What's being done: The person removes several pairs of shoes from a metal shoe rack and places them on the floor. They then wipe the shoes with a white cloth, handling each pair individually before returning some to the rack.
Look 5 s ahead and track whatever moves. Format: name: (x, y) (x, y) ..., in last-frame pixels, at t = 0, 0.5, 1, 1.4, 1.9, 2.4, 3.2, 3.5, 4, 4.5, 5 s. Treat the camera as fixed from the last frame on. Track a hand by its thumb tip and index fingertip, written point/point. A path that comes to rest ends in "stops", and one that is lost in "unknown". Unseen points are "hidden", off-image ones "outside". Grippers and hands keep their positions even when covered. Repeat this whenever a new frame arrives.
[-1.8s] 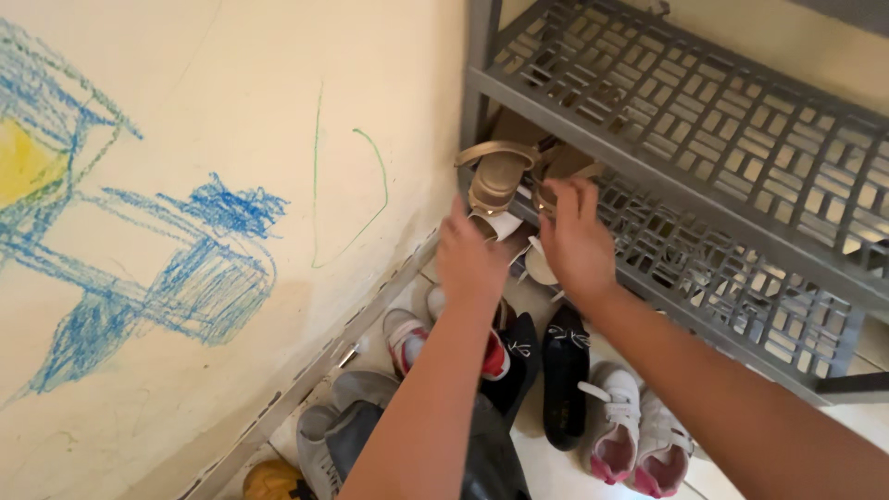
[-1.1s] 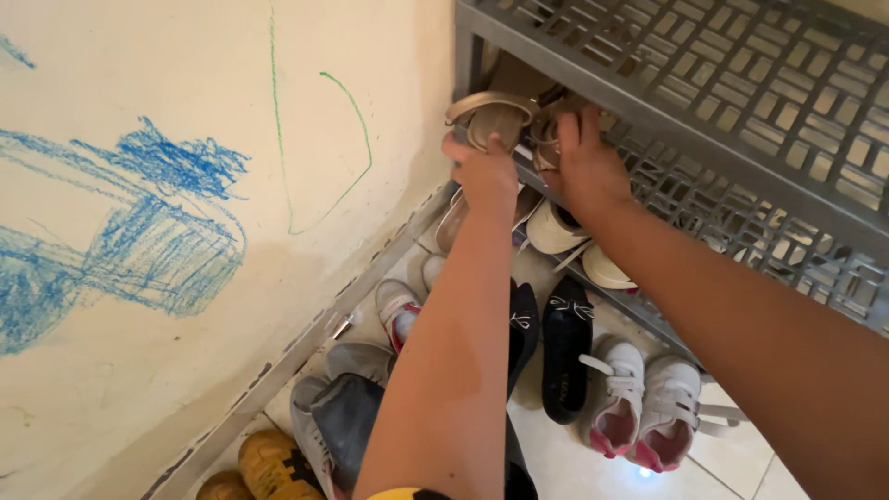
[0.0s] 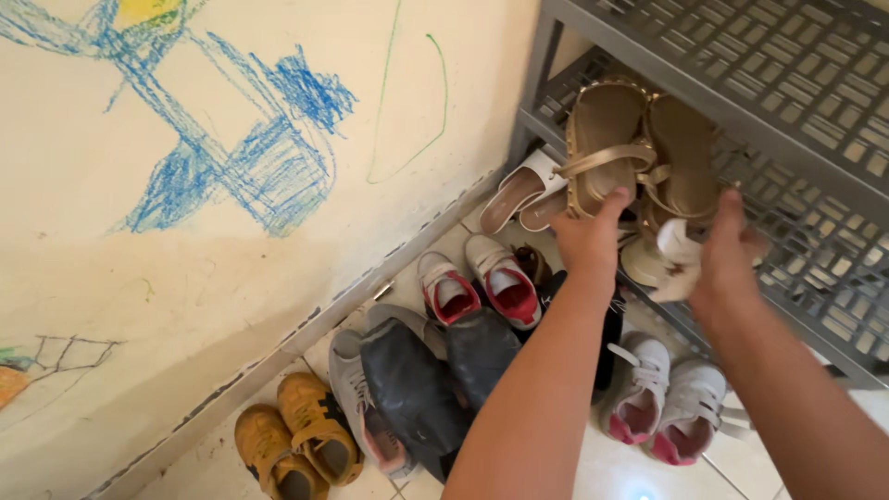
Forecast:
gold studded sandal: (606, 147) (617, 194) outside outside outside outside (571, 499) stops
gold studded sandal: (681, 164) (691, 183) (715, 457) outside outside (700, 478) outside stops
olive and cream sneaker: (642, 261) (642, 261) (642, 261) (642, 261) (642, 261) (642, 261) (634, 251) (643, 252) (670, 365) (634, 419) (629, 455)
small white cloth: (676, 257) (666, 274) outside outside outside hidden hidden (635, 274) hidden hidden hidden
left hand: (623, 192)/(574, 209) (616, 237)/(585, 240) (607, 490)/(578, 461) outside outside/(545, 466) (559, 492)/(543, 469) (552, 470)/(545, 453) (558, 467)/(553, 451) (592, 420)/(580, 408) (596, 486)/(568, 437) (586, 490)/(555, 450)
right hand: (735, 197)/(731, 209) (700, 224)/(685, 220) (687, 489)/(695, 469) outside (675, 498)/outside (656, 470)/(693, 464) (631, 270)/(657, 236) (631, 250)/(650, 234) (645, 413)/(658, 409) outside/(652, 497) (671, 462)/(673, 445)

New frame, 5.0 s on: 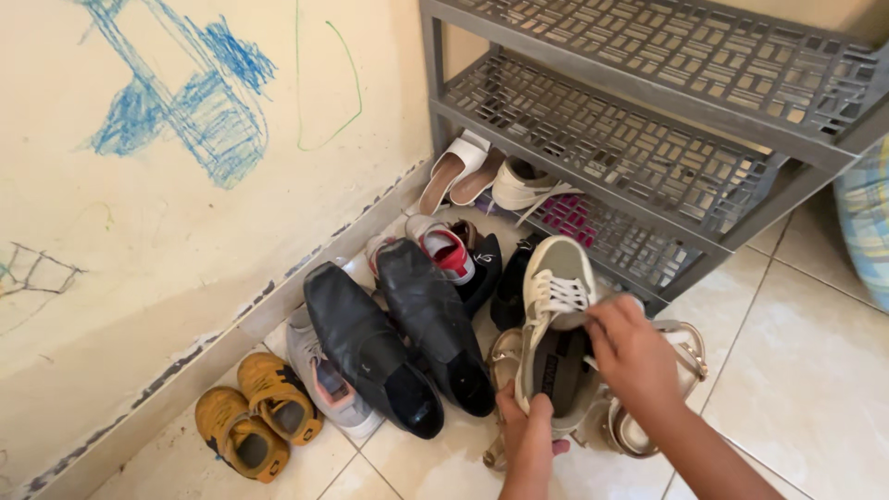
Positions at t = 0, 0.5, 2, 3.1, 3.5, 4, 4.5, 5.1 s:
olive and cream sneaker: (558, 333) (586, 371) (592, 343) (540, 360) (546, 403) (531, 372) (533, 370) (476, 343)
small white cloth: hidden (624, 337) hidden hidden (489, 349) hidden hidden (526, 359)
left hand: (543, 395)/(517, 379) (555, 383)/(573, 400) (577, 405)/(543, 379) (518, 372)/(535, 364) (529, 415)/(527, 395) (513, 364)/(528, 357) (494, 364)/(547, 362) (450, 334)/(493, 326)
right hand: (591, 326)/(590, 314) (605, 285)/(607, 289) (622, 417)/(610, 406) (613, 385)/(606, 371) (514, 361)/(510, 354) (526, 293)/(500, 295) (559, 302)/(542, 278) (558, 369)/(536, 350)

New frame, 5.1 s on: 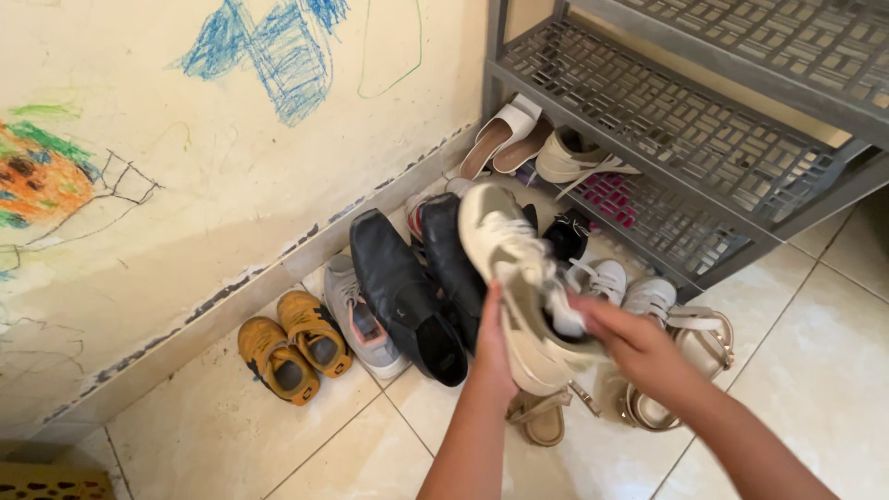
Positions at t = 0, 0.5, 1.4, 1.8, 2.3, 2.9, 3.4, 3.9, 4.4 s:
olive and cream sneaker: (525, 289) (532, 294) (671, 240) (680, 233) (693, 231) stops
olive and cream sneaker: (572, 156) (572, 156) (572, 156) (572, 156) (572, 156) (567, 130) (563, 143) (582, 162) (584, 211)
small white cloth: (565, 314) (599, 329) hidden hidden hidden hidden hidden hidden hidden
left hand: (494, 282)/(535, 280) (493, 293)/(555, 297) (663, 259)/(624, 245) (672, 232)/(650, 230) (636, 227)/(623, 231) (525, 184)/(504, 176) (538, 191)/(511, 182) (556, 178)/(566, 203) (582, 245)/(532, 218)
right hand: (596, 326)/(576, 306) (604, 320)/(602, 313) (681, 276)/(669, 293) (700, 249)/(681, 268) (648, 227)/(639, 216) (574, 152)/(577, 136) (563, 157)/(581, 143) (574, 208)/(589, 197) (597, 327)/(591, 307)

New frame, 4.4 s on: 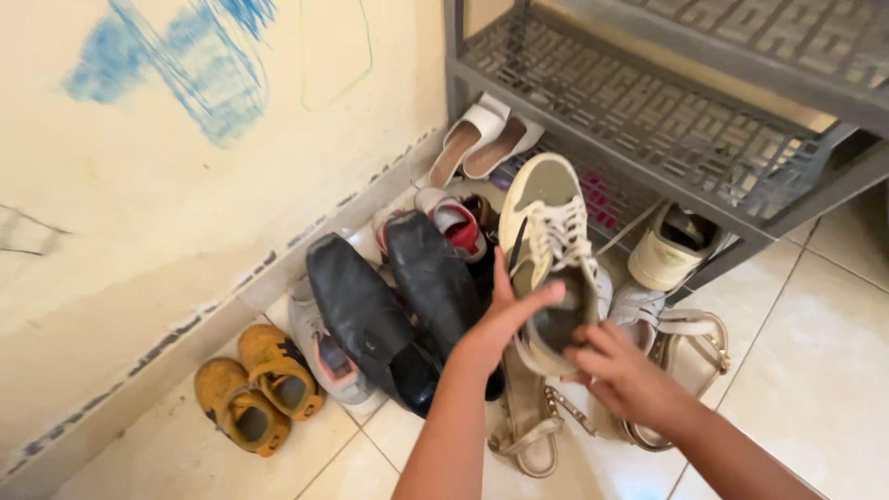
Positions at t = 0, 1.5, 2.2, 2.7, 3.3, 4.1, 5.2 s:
olive and cream sneaker: (550, 264) (557, 335) (543, 340) (542, 381) (547, 387) (511, 315) (609, 220)
small white cloth: hidden hidden (605, 369) (607, 297) (609, 232) (570, 405) hidden
left hand: (552, 291)/(497, 253) (524, 357)/(493, 296) (533, 369)/(482, 309) (510, 403)/(474, 347) (500, 399)/(511, 374) (488, 321)/(471, 304) (603, 241)/(575, 239)
right hand: (574, 381)/(565, 360) (605, 342)/(605, 334) (603, 369)/(604, 349) (555, 312)/(529, 295) (611, 251)/(605, 235) (585, 387)/(580, 365) (609, 257)/(616, 257)

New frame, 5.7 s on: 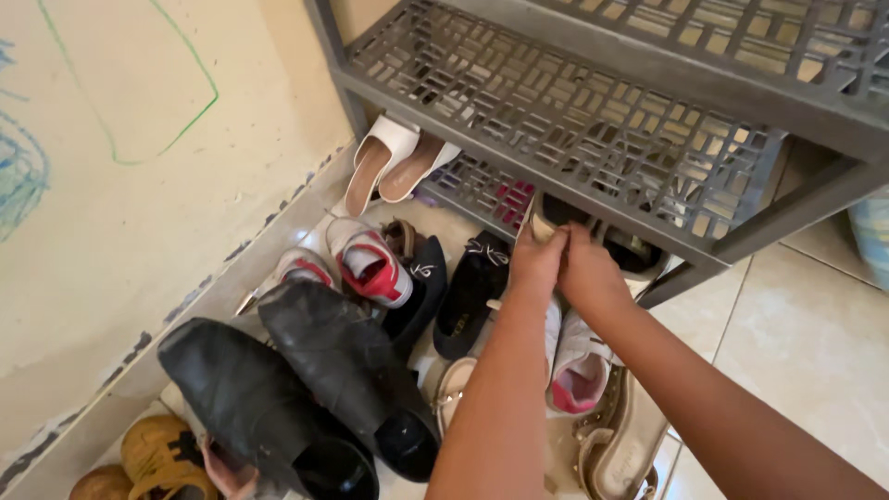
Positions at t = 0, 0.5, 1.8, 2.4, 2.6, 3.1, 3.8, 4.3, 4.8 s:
white heeled mule: (414, 168) (414, 168) (464, 147) (445, 217) (448, 220) (475, 250) (448, 253) (462, 283) (408, 372)
white heeled mule: (378, 160) (378, 160) (378, 160) (378, 160) (378, 160) (389, 137) (418, 160) (434, 210) (466, 340)
small white cloth: hidden (478, 291) (478, 183) (449, 176) (439, 173) (414, 167) (450, 183) (487, 225) (523, 342)
left hand: (564, 232)/(543, 220) (433, 264)/(407, 236) (415, 195)/(411, 197) (473, 231)/(460, 232) (471, 232)/(466, 232) (485, 238)/(491, 234) (465, 242)/(476, 228) (461, 260)/(463, 250) (387, 381)/(402, 358)
right hand: (560, 260)/(573, 223) (470, 266)/(451, 249) (467, 161)/(467, 162) (486, 207)/(499, 204) (452, 172)/(454, 167) (394, 144)/(399, 150) (455, 142)/(471, 156) (467, 182)/(460, 201) (501, 310)/(478, 311)

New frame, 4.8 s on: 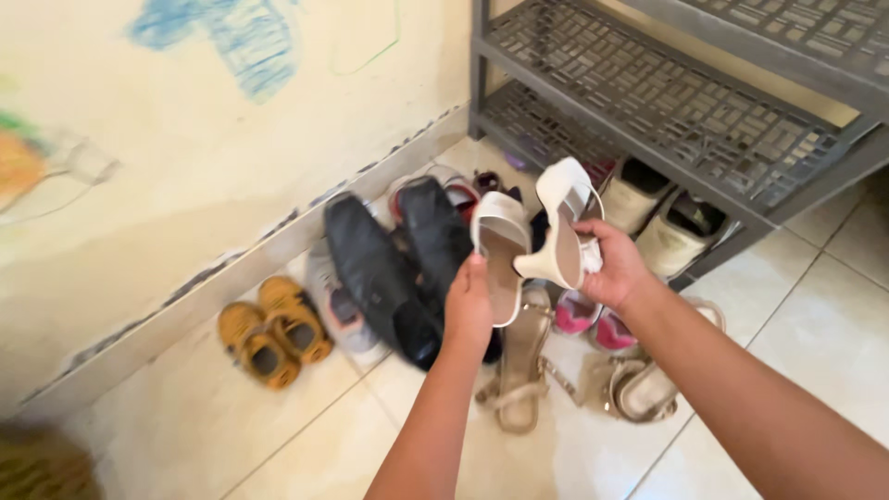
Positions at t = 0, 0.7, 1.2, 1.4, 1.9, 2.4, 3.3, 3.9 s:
white heeled mule: (500, 256) (488, 314) (521, 322) (512, 319) (536, 315) (491, 337) (472, 336) (473, 387)
white heeled mule: (563, 222) (547, 358) (535, 406) stops
small white cloth: (590, 256) (566, 296) (546, 329) (517, 367) (526, 332) hidden hidden hidden
left hand: (478, 265)/(486, 258) (460, 327)/(475, 313) (498, 331)/(508, 320) (489, 335)/(510, 315) (514, 351)/(523, 329) (444, 344)/(471, 321) (443, 386)/(445, 350) (461, 385)/(465, 379)
right hand: (578, 228)/(559, 228) (560, 346)/(562, 325) (554, 334)/(568, 311) (524, 390)/(523, 370) (527, 367)/(528, 337) (519, 451)/(485, 432) (500, 434)/(468, 395) (549, 342)/(534, 332)

